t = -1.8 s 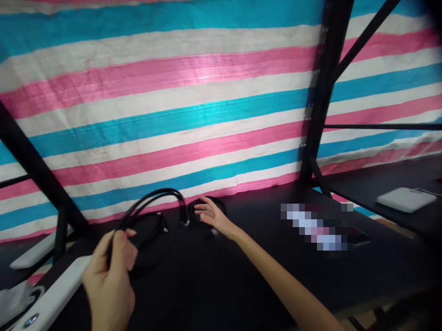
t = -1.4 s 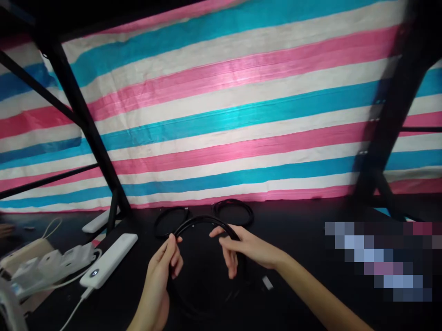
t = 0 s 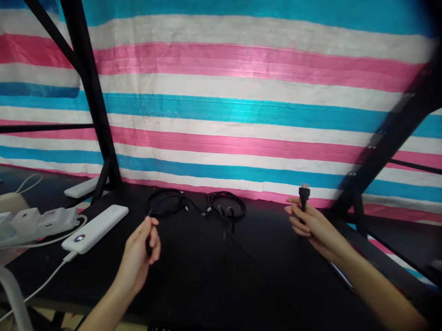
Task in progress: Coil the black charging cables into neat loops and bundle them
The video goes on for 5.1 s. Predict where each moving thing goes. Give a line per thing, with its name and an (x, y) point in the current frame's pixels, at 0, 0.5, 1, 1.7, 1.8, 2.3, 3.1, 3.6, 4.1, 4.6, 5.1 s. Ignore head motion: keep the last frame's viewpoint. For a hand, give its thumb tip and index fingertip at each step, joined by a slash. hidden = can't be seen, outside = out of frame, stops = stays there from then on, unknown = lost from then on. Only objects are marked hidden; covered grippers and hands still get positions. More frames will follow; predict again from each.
thick black cable: (227, 234) (235, 256) (246, 286) (208, 257) (203, 249) (215, 232) (224, 216) (236, 225) (239, 206) (227, 197) (234, 231)

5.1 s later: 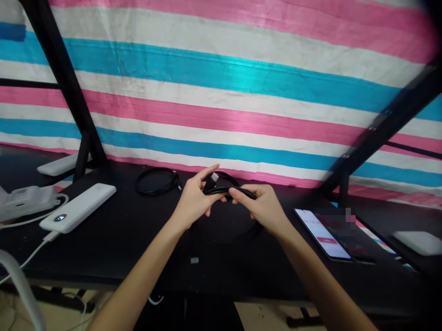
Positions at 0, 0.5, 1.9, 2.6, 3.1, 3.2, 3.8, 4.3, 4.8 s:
thick black cable: (229, 210) (237, 214) (224, 207) (232, 193) (228, 192) (231, 193) (231, 166) (226, 182) (220, 184)
left hand: (228, 189)/(219, 167) (234, 200)/(231, 210) (225, 192)/(225, 172) (209, 179)/(208, 187) (202, 187)/(192, 211) (205, 189)/(190, 213) (218, 170)/(218, 171) (213, 182)/(205, 173) (200, 185)/(197, 176)
right hand: (230, 190)/(231, 196) (228, 201)/(226, 179) (228, 193)/(229, 203) (249, 177)/(259, 193) (246, 186)/(255, 203) (249, 189)/(260, 208) (239, 171)/(242, 172) (236, 184)/(244, 180) (230, 186)/(232, 187)

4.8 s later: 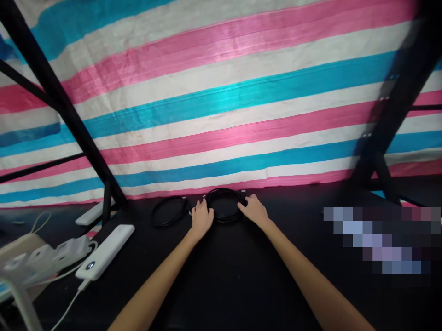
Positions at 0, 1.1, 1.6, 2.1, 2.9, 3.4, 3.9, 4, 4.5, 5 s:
thin black cable: (170, 211) (160, 196) (191, 189) (198, 181) (206, 166) (205, 180) (209, 174) (207, 176) (226, 173) (231, 177)
left hand: (208, 207)/(204, 199) (166, 193)/(173, 197) (185, 194)/(192, 186) (152, 161)/(163, 165) (152, 161)/(159, 172) (157, 163)/(162, 173) (207, 164)/(203, 174) (204, 169)/(199, 176) (174, 177)/(172, 186) (195, 182)/(192, 182)
right hand: (239, 201)/(242, 202) (235, 191)/(234, 187) (182, 188)/(176, 196) (220, 155)/(211, 160) (251, 147)/(245, 151) (237, 154)/(234, 159) (201, 186)/(196, 180) (201, 185)/(196, 181) (268, 137)/(263, 137) (251, 144)/(247, 142)

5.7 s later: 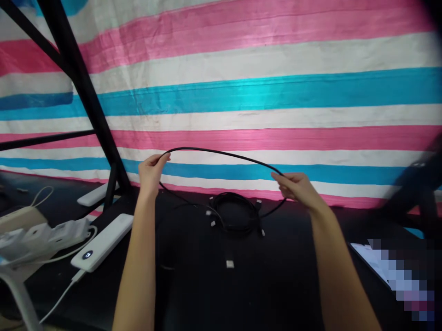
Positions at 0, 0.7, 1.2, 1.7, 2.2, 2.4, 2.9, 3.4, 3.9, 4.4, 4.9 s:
thin black cable: (218, 188) (217, 179) (178, 200) (202, 175) (245, 165) (245, 173) (261, 187) (234, 188) (244, 196) (244, 184) (233, 188)
left hand: (171, 155)/(171, 158) (156, 148)/(162, 152) (116, 145)/(125, 149) (126, 148)/(151, 166) (166, 158)/(170, 167) (193, 169)/(192, 164) (254, 186)/(245, 173) (210, 153)/(207, 174) (229, 167)/(224, 157) (254, 193)/(228, 137) (216, 167)/(211, 177)
right hand: (267, 175)/(284, 189) (287, 161)/(290, 173) (201, 210)/(209, 223) (270, 169)/(269, 180) (307, 159)/(295, 166) (294, 154)/(284, 163) (287, 155)/(277, 159) (261, 213)/(249, 189) (260, 165)/(254, 175) (255, 166)/(253, 171) (245, 176)/(244, 184)

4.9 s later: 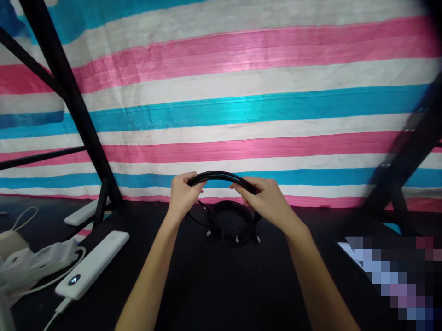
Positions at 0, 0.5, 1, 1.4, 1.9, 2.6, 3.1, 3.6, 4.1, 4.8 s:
thin black cable: (222, 198) (223, 190) (217, 191) (220, 193) (233, 200) (240, 212) (236, 193) (251, 205) (244, 204) (266, 176)
left hand: (206, 179)/(202, 188) (203, 174)/(186, 185) (189, 161)/(184, 176) (187, 165)/(188, 179) (202, 167)/(207, 175) (240, 204)/(213, 164) (222, 189)/(210, 163) (234, 218)/(234, 169) (228, 189)/(227, 183) (215, 189)/(211, 223)
right hand: (232, 186)/(233, 194) (243, 169)/(243, 183) (247, 170)/(237, 178) (228, 184)/(231, 168) (246, 171)/(259, 193) (236, 198)/(226, 192) (241, 195)/(229, 185) (259, 221)/(244, 213) (247, 195)/(238, 185) (291, 156)/(288, 170)

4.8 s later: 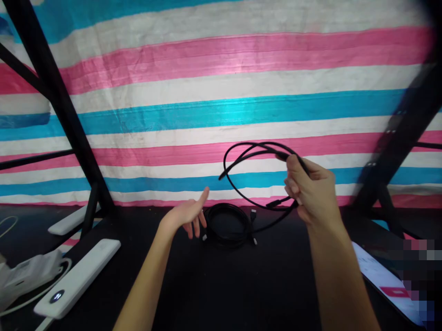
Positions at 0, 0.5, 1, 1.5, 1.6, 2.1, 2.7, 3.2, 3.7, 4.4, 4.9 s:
thin black cable: (261, 177) (247, 183) (240, 216) (232, 208) (233, 209) (223, 194) (232, 183) (226, 206) (216, 194) (227, 215) (221, 208)
left hand: (211, 191)/(207, 227) (207, 175)/(211, 178) (224, 187)/(234, 192) (213, 184)/(215, 191) (215, 193)/(218, 194) (190, 173)/(193, 180) (137, 165)/(139, 167) (208, 175)/(212, 188) (187, 162)/(181, 181) (227, 192)/(222, 200) (226, 189)/(218, 178)
right hand: (285, 155)/(283, 170) (293, 157)/(269, 168) (242, 182)/(247, 195) (250, 174)/(253, 189) (249, 174)/(250, 188) (254, 170)/(251, 176) (284, 162)/(283, 167) (238, 178)/(228, 176) (235, 197)/(232, 188) (236, 191)/(224, 191) (227, 196)/(219, 177)

